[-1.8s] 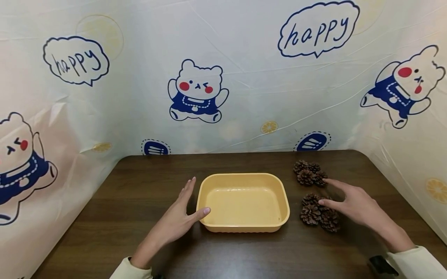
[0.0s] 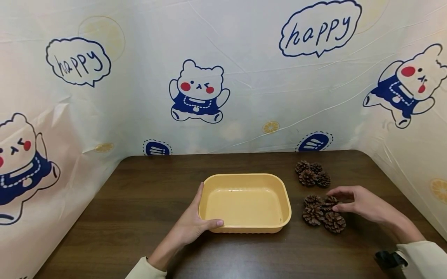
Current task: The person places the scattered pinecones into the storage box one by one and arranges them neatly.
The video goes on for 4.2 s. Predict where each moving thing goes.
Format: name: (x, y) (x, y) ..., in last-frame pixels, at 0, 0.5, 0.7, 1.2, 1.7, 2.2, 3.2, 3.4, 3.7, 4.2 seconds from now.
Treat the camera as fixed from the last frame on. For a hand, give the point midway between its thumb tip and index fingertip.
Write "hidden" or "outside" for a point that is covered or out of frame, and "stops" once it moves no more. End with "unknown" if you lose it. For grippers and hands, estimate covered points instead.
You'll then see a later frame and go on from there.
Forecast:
small brown pinecone: (330, 203) (330, 202) (330, 202) (331, 198) (328, 192) (318, 185) (272, 183) (263, 184) (251, 186) (234, 186)
right hand: (323, 202) (322, 201) (322, 201) (324, 197) (321, 190) (310, 183) (265, 182) (255, 182) (243, 183) (226, 183)

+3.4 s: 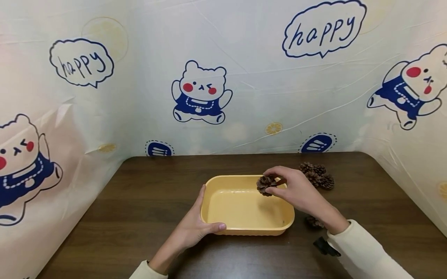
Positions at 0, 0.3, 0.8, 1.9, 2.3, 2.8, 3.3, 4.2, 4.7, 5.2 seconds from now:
small brown pinecone: (266, 185) (254, 188) (236, 187) (221, 189) (221, 190) (220, 193) stops
right hand: (258, 183) (246, 185) (229, 185) (211, 186) (211, 187) (210, 191) (209, 192) (210, 194) stops

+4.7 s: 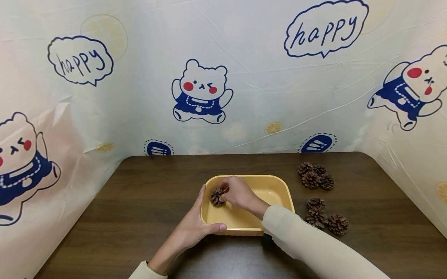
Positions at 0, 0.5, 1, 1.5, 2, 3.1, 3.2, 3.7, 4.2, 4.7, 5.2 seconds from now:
right hand: (213, 195) (214, 193) (214, 192) (214, 192) (217, 190) (241, 185) (244, 184) (262, 183) (283, 186) (300, 190) (317, 197)

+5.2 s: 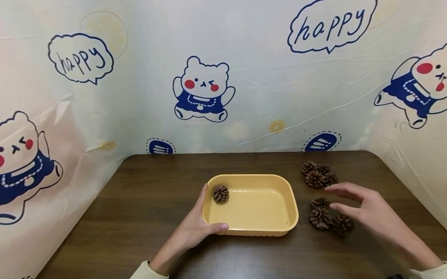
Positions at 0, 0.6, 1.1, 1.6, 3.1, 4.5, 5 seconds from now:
small brown pinecone: (342, 225) (342, 225) (342, 225) (342, 224) (345, 220) (335, 204) (319, 200)
right hand: (321, 197) (333, 208) (336, 217) (336, 221) (340, 218) (331, 200) (314, 196)

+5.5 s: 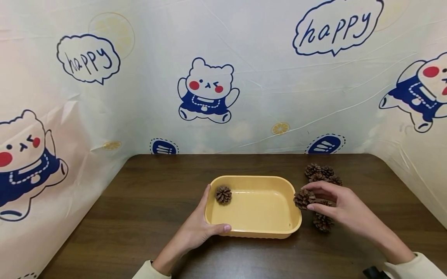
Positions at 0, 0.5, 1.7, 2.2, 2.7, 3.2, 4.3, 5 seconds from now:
small brown pinecone: (305, 199) (282, 194) (250, 189) (244, 190) (242, 189) (242, 190) (242, 194) (241, 194)
right hand: (299, 197) (276, 193) (244, 188) (237, 189) (234, 187) (233, 189) (233, 193) (233, 193)

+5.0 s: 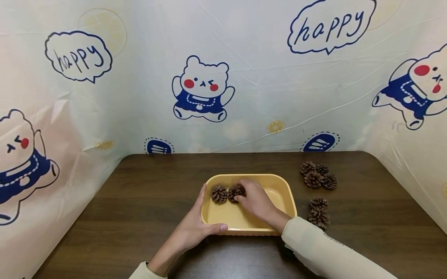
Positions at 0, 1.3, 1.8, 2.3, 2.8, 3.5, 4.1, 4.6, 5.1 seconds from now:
right hand: (229, 192) (232, 192) (231, 192) (231, 192) (231, 192) (231, 191) (233, 187) (244, 184) (255, 182)

